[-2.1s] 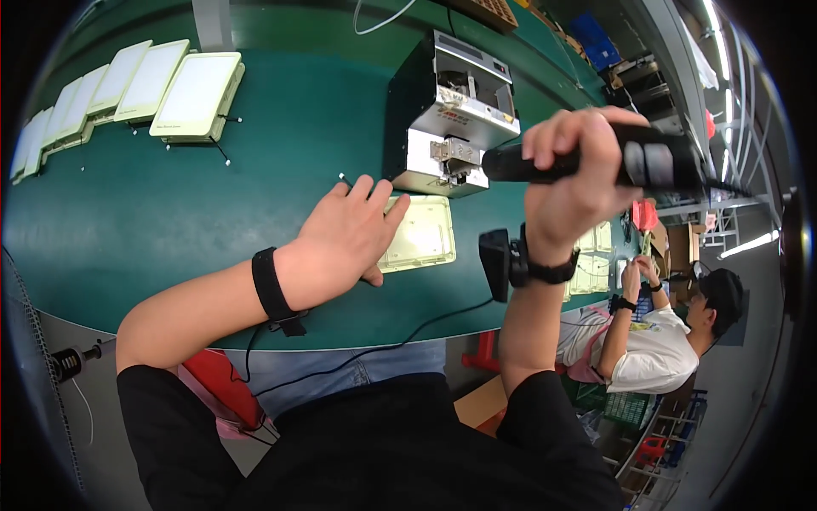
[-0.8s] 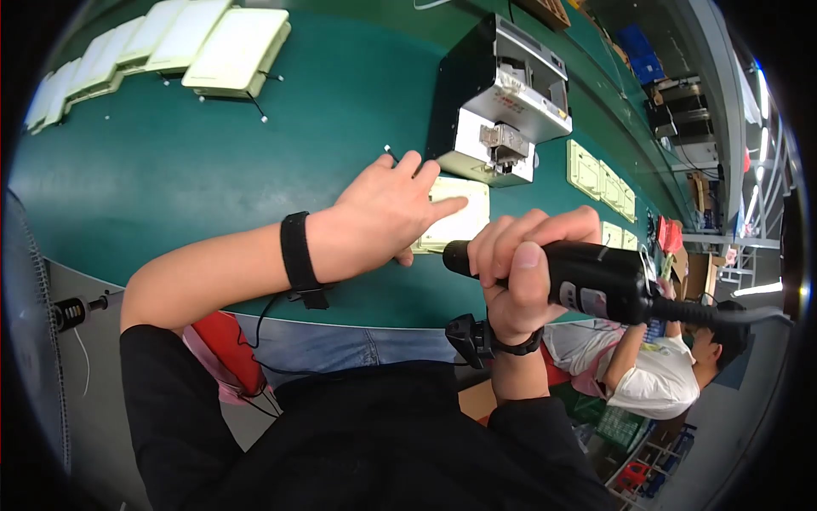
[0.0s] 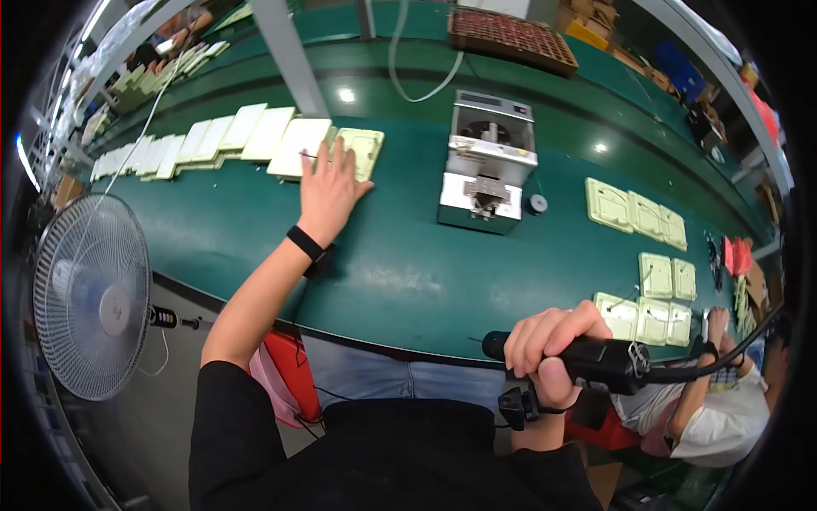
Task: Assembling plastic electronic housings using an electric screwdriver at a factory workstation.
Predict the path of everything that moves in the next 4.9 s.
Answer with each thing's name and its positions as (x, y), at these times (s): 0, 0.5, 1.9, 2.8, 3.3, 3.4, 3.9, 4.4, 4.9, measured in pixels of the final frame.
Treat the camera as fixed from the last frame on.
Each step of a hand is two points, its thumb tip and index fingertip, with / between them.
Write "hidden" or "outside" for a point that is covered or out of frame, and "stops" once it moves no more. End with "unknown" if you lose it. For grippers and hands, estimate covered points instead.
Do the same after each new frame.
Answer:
black electric screwdriver: (574, 356) (679, 434) (502, 220) (499, 229) (537, 178) (542, 209) (540, 226) (536, 226) (544, 159)
pale yellow plastic housing: (615, 317) (620, 321) (461, 293) (455, 290) (448, 282) (450, 282) (450, 281) (449, 280) (441, 270)
left hand: (367, 190)/(349, 153) (583, 370)/(620, 344) (458, 356)/(478, 327) (456, 349)/(469, 320) (451, 340)/(464, 312) (452, 338)/(464, 312) (451, 340)/(464, 311) (449, 341)/(462, 313) (446, 330)/(456, 303)
right hand: (551, 365)/(563, 338) (675, 460)/(689, 430) (481, 205)/(494, 193) (474, 205)/(490, 199) (523, 144)/(528, 142) (531, 172)/(535, 170) (522, 201)/(532, 201) (521, 202)/(530, 204) (529, 117)/(536, 118)

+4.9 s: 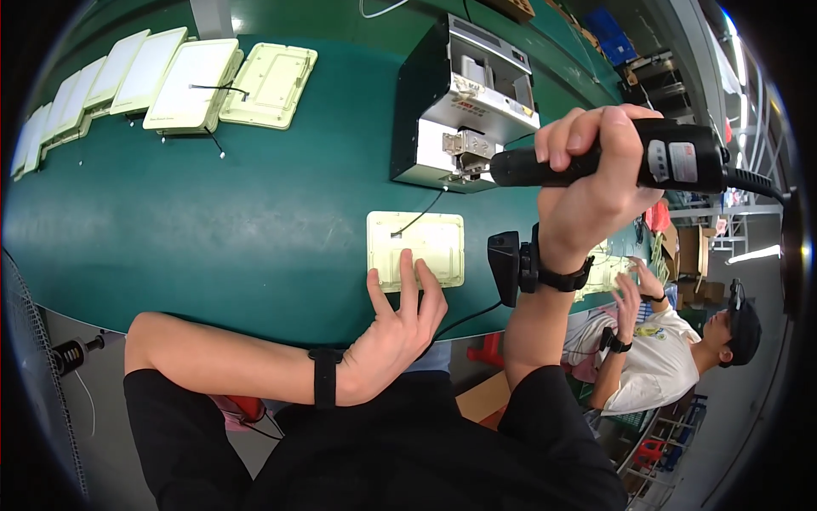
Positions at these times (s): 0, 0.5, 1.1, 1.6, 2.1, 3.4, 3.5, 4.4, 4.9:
black electric screwdriver: (615, 158) (590, 262) (589, 259) (577, 256) (606, 151) (503, 237) (501, 234) (602, 137) (585, 312)
left hand: (408, 310)/(417, 278) (407, 330)/(416, 276) (402, 312)/(414, 279) (397, 326)/(420, 281) (403, 319)/(430, 279) (398, 324)/(397, 300) (402, 325)/(403, 300) (400, 273)/(424, 214) (384, 276)/(423, 207)
right hand: (615, 106)/(615, 107) (590, 235)/(593, 223) (585, 224)/(592, 221) (574, 228)/(583, 222) (599, 87)/(596, 88) (468, 205)/(479, 182) (465, 200)/(479, 185) (590, 85)/(582, 88) (597, 298)/(598, 272)

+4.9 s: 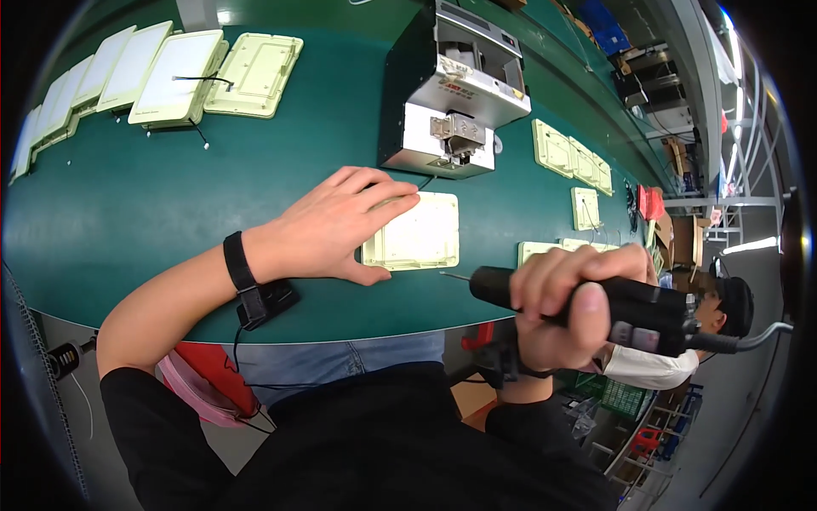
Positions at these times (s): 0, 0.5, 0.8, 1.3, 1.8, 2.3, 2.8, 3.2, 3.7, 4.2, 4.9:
black electric screwdriver: (587, 304) (560, 286) (559, 294) (610, 145) (522, 298) (510, 298) (598, 344) (602, 337) (589, 327) (586, 328) (631, 365)
pale yellow plastic housing: (411, 231) (411, 232) (410, 231) (413, 231) (412, 232) (412, 231) (377, 254) (263, 61) (255, 72) stops
pale yellow housing with white panel: (176, 77) (176, 77) (176, 77) (176, 77) (176, 77) (176, 77) (176, 77) (176, 77) (176, 66) (266, 43) (251, 56)
left hand: (377, 266)/(416, 195) (371, 271)/(411, 199) (369, 272)/(415, 196) (376, 277)/(414, 196) (377, 275)/(403, 201) (374, 276)/(409, 199) (344, 276)/(354, 230) (212, 70)/(230, 90) (227, 77)/(204, 35) (286, 75)/(274, 22) (435, 195)/(411, 185)
right hand: (601, 289)/(601, 262) (552, 263)/(558, 252) (562, 272)/(565, 257) (622, 88)/(614, 85) (527, 286)/(536, 250) (494, 282)/(511, 263) (616, 341)/(612, 311) (610, 331)/(603, 306) (591, 321)/(585, 299) (585, 321)/(581, 302) (631, 369)/(629, 348)

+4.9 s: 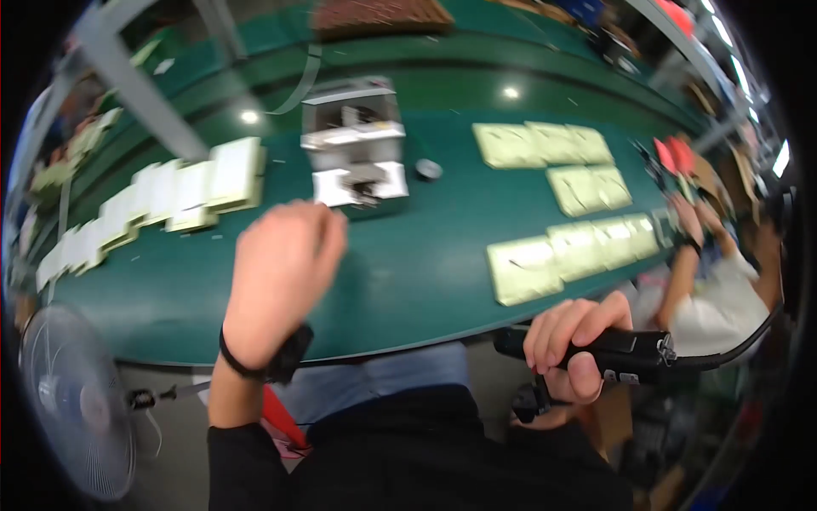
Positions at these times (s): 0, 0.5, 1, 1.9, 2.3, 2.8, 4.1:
black electric screwdriver: (587, 351) (620, 346) (371, 121) (360, 188) (362, 208) (362, 210) (394, 183)
pale yellow plastic housing: (525, 270) (464, 282) (371, 284) (374, 286) (375, 286) (374, 285) (358, 275)
left hand: (341, 233)/(325, 232) (464, 317)/(481, 287) (403, 337)/(409, 303) (404, 339)/(408, 304) (400, 341)/(409, 310) (403, 343)/(406, 309) (394, 345)/(388, 295)
right hand: (579, 357)/(586, 330) (645, 389)/(663, 326) (333, 92)/(360, 74) (343, 162)/(355, 145) (342, 196)/(356, 179) (337, 198)/(360, 189) (370, 161)/(384, 156)

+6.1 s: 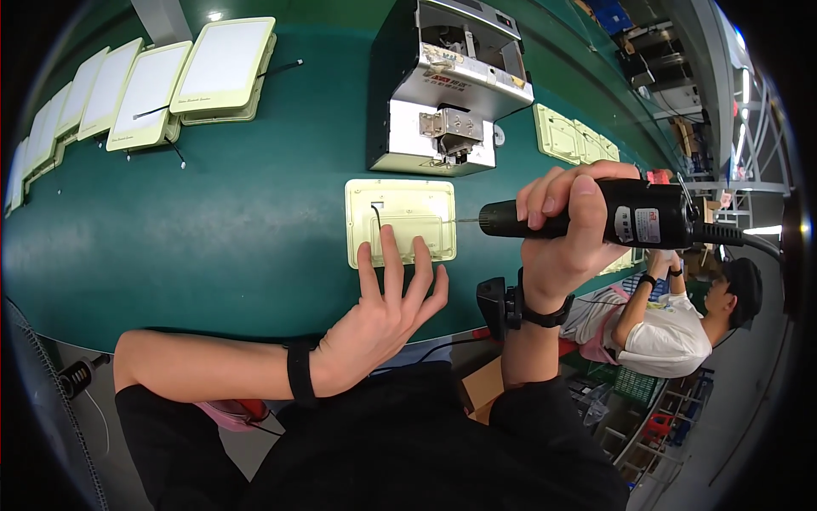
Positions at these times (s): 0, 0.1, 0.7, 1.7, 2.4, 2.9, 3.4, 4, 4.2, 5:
black electric screwdriver: (592, 215) (590, 214) (631, 224) (468, 206) (624, 106) (616, 302) (573, 286) (649, 202) (618, 137) (517, 299)
right hand: (587, 170)/(592, 167) (582, 168)/(587, 167) (649, 174)/(646, 167) (412, 160)/(444, 143) (607, 34)/(610, 29) (632, 277)/(635, 253) (562, 256)/(567, 245) (684, 135)/(678, 120) (604, 49)/(617, 30) (498, 266)/(513, 242)

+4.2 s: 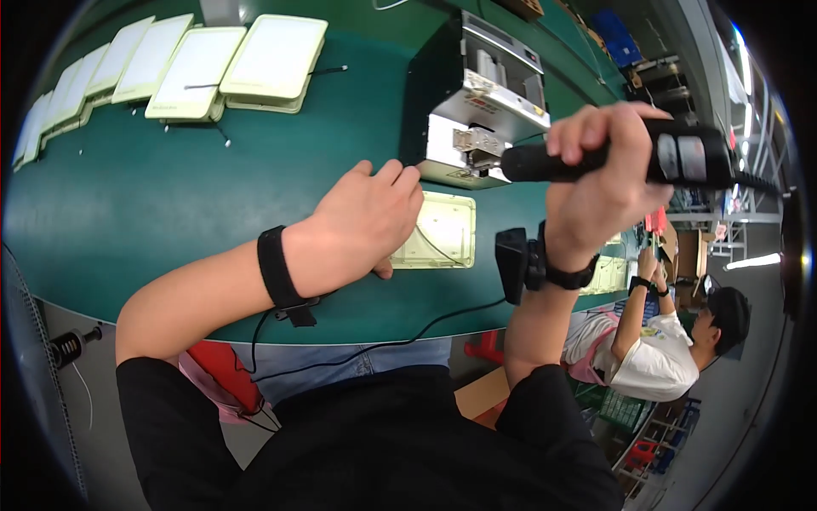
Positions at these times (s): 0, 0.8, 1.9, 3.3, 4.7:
black electric screwdriver: (620, 157) (540, 278) (591, 336) (652, 400) (563, 227)
pale yellow plastic housing: (431, 230) (433, 227) (341, 186) (349, 77) (349, 77)
pale yellow plastic housing: hidden hidden (646, 313) (601, 288) (446, 274)
left hand: (375, 262)/(400, 190) (379, 258)/(401, 196) (314, 246)/(327, 157) (523, 322)/(555, 288) (416, 325)/(429, 294)
right hand: (615, 88)/(626, 73) (527, 249)/(536, 234) (599, 339)/(588, 311) (649, 423)/(659, 403) (531, 198)/(537, 191)

